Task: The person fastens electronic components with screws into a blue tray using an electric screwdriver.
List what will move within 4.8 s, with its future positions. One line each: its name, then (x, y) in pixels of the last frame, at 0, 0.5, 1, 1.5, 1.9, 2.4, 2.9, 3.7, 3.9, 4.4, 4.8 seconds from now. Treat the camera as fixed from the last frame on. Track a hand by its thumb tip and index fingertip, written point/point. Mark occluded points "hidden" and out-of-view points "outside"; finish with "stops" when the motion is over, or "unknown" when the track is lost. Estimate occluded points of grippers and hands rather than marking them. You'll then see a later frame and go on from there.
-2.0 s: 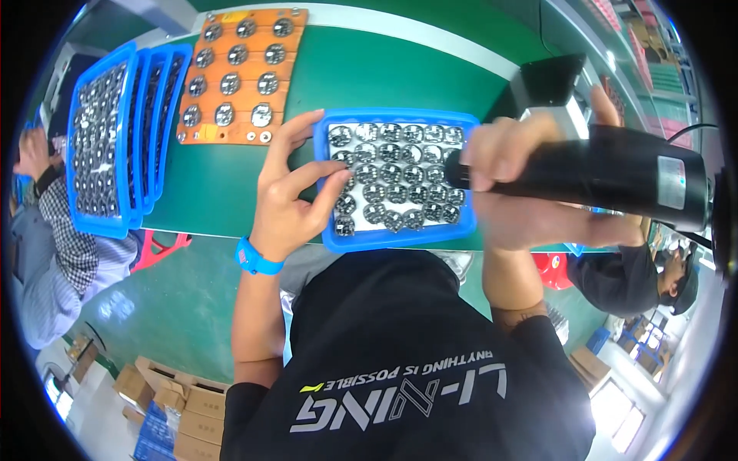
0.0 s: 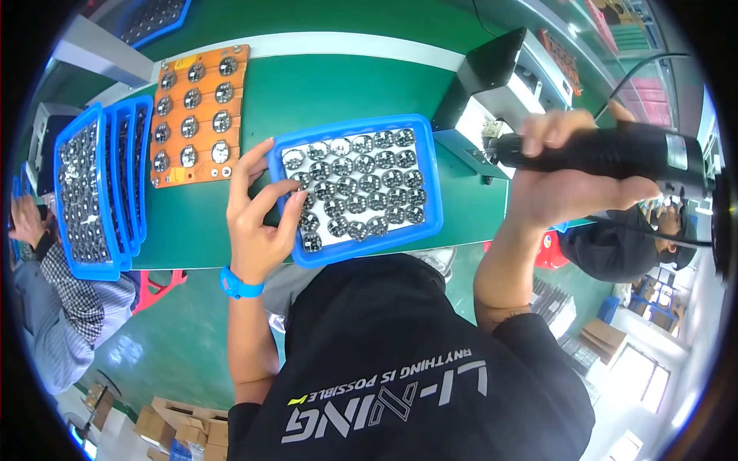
black electric screwdriver: (605, 157) (589, 147) (379, 112) (336, 120) (325, 117) (601, 148) (592, 153) (387, 150) (382, 153) (379, 169) (350, 132)
left hand: (299, 192)/(295, 186) (279, 201)/(291, 181) (276, 204)/(291, 181) (291, 194)/(292, 182) (298, 191)/(294, 183) (303, 209)/(298, 203) stops
right hand: (654, 208)/(601, 87) (632, 182)/(577, 105) (449, 156)/(330, 78) (339, 177)/(293, 105) (318, 181)/(282, 98) (647, 189)/(596, 95) (626, 183)/(590, 116) (435, 204)/(349, 99) (416, 208)/(346, 105) (394, 237)/(340, 118) (341, 196)/(312, 117)

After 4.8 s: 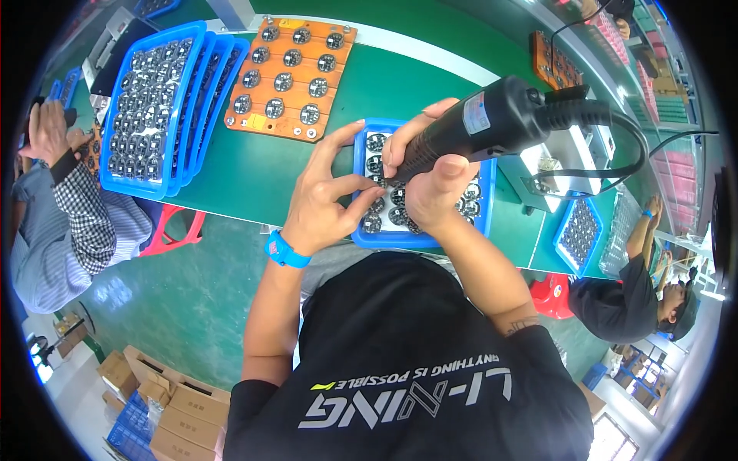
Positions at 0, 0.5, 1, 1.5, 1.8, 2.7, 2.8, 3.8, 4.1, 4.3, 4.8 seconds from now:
black electric screwdriver: (467, 129) (602, 191) (626, 201) (570, 164) (479, 135) (430, 130) (430, 128) (627, 205) (620, 190) (569, 218) (488, 205)
left hand: (376, 195)/(373, 185) (371, 194)/(371, 185) (372, 189)/(372, 185) (355, 193)/(369, 179) (349, 193)/(370, 179) (369, 189)/(368, 179) (371, 189)/(369, 179) (372, 211)/(374, 202) stops
right hand: (461, 173)/(426, 109) (632, 242)/(585, 127) (646, 229)/(628, 169) (623, 206)/(558, 114) (514, 183)/(441, 101) (433, 186)/(386, 118) (432, 182)/(387, 116) (650, 235)/(629, 173) (646, 223)/(612, 158) (602, 268)/(573, 150) (519, 264)/(469, 150)

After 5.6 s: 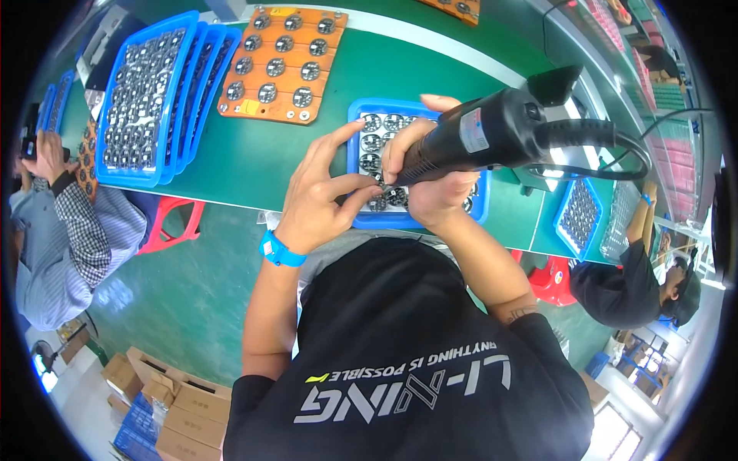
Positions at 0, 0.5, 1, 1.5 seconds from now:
black electric screwdriver: (467, 138) (640, 186) (595, 162) (472, 140)
left hand: (373, 193)/(371, 182) (356, 183)/(364, 179) (351, 187)/(363, 179) (349, 192)/(363, 177)
right hand: (475, 188)/(428, 91) (664, 225)/(643, 152) (631, 195)/(588, 129) (519, 178)/(437, 101)

